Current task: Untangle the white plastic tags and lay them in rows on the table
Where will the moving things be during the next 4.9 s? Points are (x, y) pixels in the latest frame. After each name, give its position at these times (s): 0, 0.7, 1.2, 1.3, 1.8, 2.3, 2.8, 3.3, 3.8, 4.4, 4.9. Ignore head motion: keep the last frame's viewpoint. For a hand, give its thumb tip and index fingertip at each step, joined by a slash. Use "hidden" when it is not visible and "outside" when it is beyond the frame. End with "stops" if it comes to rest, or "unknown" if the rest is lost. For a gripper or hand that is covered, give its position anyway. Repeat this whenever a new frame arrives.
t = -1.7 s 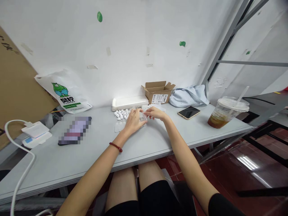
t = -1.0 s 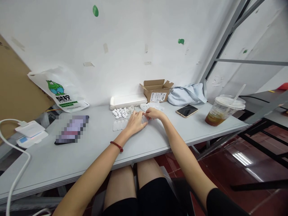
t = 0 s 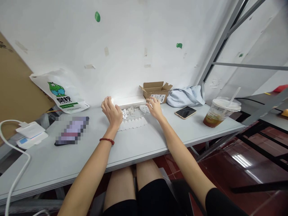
translucent white plastic tag: hidden hidden (141, 109) (140, 107) (136, 108) (138, 106) (137, 107) (138, 107) (138, 109) (143, 112) (147, 118)
left hand: (116, 106)/(111, 97) (126, 115)/(132, 113) (128, 117)/(134, 114) (128, 115)/(134, 111) (132, 114)/(135, 103) (135, 115)/(137, 103) (137, 115)/(136, 100) (136, 115)/(137, 102) (138, 113)/(139, 105) (145, 116)/(144, 109) (149, 122)/(146, 116)
right hand: (148, 103)/(146, 101) (142, 110)/(141, 112) (144, 110)/(141, 111) (144, 108)/(141, 109) (138, 109)/(139, 108) (140, 109)/(140, 106) (138, 110)/(137, 104) (138, 110)/(139, 106) (138, 111)/(138, 106) (145, 110)/(146, 111) (149, 117)/(150, 119)

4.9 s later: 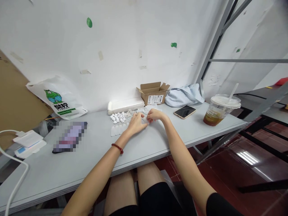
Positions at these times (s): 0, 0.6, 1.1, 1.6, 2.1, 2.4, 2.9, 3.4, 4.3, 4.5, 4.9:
translucent white plastic tag: hidden hidden (145, 109) (144, 109) (140, 110) (138, 107) (137, 108) stops
left hand: (147, 124)/(144, 118) (122, 112)/(127, 112) (128, 119)/(135, 117) (136, 114)/(137, 118) (135, 111)/(137, 111) (136, 110)/(135, 105) (137, 112)/(136, 105) (140, 115)/(139, 107) (139, 116)/(138, 107) (140, 117)/(138, 107) (142, 116)/(140, 111)
right hand: (148, 119)/(148, 121) (148, 111)/(149, 116) (147, 112)/(145, 111) (148, 113)/(145, 111) (143, 112)/(143, 108) (139, 110)/(140, 107) (139, 111)/(138, 108) (139, 111)/(138, 106) (139, 111)/(139, 107) (139, 111)/(140, 107) (139, 112)/(142, 110)

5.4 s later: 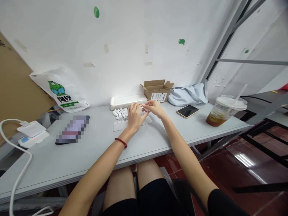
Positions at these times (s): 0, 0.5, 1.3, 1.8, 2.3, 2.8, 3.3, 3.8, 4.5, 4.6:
translucent white plastic tag: (143, 109) (147, 112) (150, 118) stops
translucent white plastic tag: hidden hidden hidden hidden hidden hidden (149, 109) (149, 106) (145, 105) (143, 105)
left hand: (147, 111)/(144, 106) (150, 116)/(148, 109) (153, 121)/(150, 115) (123, 110)/(127, 109) (127, 116)/(133, 115) (125, 111)/(130, 103) (126, 112)/(128, 99) (126, 111)/(130, 102) (126, 110)/(128, 99) (126, 110)/(127, 97)
right hand: (140, 105)/(145, 106) (146, 110)/(150, 112) (150, 117)/(153, 118) (153, 108)/(152, 110) (156, 110)/(151, 108) (155, 110)/(151, 107) (152, 109)/(148, 109) (150, 108)/(147, 105) (144, 106)/(147, 104) (143, 106)/(147, 104)

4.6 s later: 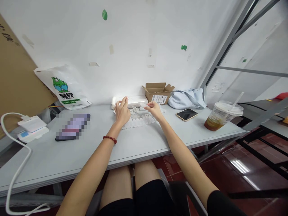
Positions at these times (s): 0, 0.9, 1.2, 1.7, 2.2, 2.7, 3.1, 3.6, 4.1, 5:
translucent white plastic tag: (144, 106) (141, 105) (141, 106) (142, 106) (138, 110) (125, 121) (121, 141) (116, 139) stops
left hand: (127, 110)/(129, 98) (136, 113)/(139, 102) (137, 114)/(141, 104) (138, 114)/(143, 108) (141, 114)/(141, 105) (128, 125)/(129, 115) (120, 147)/(121, 136) (116, 144)/(115, 138) (121, 110)/(125, 111) (131, 108)/(132, 98)
right hand: (144, 107)/(147, 105) (141, 109)/(142, 105) (141, 110)/(139, 103) (142, 107)/(142, 103) (139, 110)/(141, 106) (128, 120)/(128, 118) (125, 137)/(123, 138) (123, 139)/(120, 139) (139, 107)/(138, 111) (143, 109)/(142, 112)

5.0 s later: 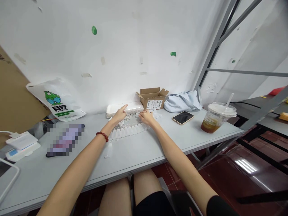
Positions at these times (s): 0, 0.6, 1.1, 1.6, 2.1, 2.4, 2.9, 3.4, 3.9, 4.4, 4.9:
translucent white plastic tag: hidden (139, 115) (137, 114) (126, 119) (126, 120) (126, 120) (127, 120) (127, 120) (128, 120) (125, 119) (124, 119)
left hand: (126, 115)/(128, 105) (123, 112)/(124, 107) (118, 116)/(118, 113) (123, 117)/(121, 112) (125, 118)/(123, 115) (125, 119)/(122, 112) (127, 120)/(124, 113) (126, 119)/(124, 115) (128, 123)/(128, 121) (125, 120)/(121, 114) (123, 119)/(124, 116)
right hand: (139, 115)/(138, 118) (137, 115)/(139, 121) (136, 117)/(134, 113) (125, 122)/(123, 119) (124, 123)/(124, 117) (123, 124)/(125, 117) (121, 125)/(125, 120) (122, 126)/(125, 118) (123, 129)/(124, 120) (122, 123)/(122, 117) (122, 120)/(124, 120)

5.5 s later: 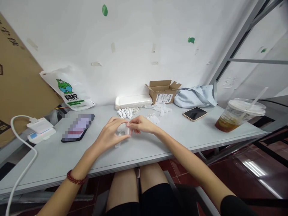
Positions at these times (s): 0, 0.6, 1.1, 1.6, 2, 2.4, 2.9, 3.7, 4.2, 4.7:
translucent white plastic tag: (128, 130) (124, 141) stops
translucent white plastic tag: hidden hidden hidden hidden hidden hidden hidden (151, 108) (135, 110) (135, 110)
left hand: (130, 134)/(130, 123) (125, 148)/(126, 135) (124, 147)/(124, 134) (125, 147)/(123, 133) (121, 134)/(120, 127) (130, 113)/(135, 114) (131, 111)/(136, 110) (128, 107)/(125, 106) (130, 108)/(129, 106) (131, 108)/(130, 107)
right hand: (125, 126)/(130, 130) (127, 144)/(131, 144) (127, 143)/(128, 140) (126, 142)/(127, 139) (131, 130)/(132, 130) (155, 107)/(152, 108) (153, 108)/(149, 108) (151, 109)/(151, 110) (136, 112)/(140, 109) (136, 112)/(138, 110)

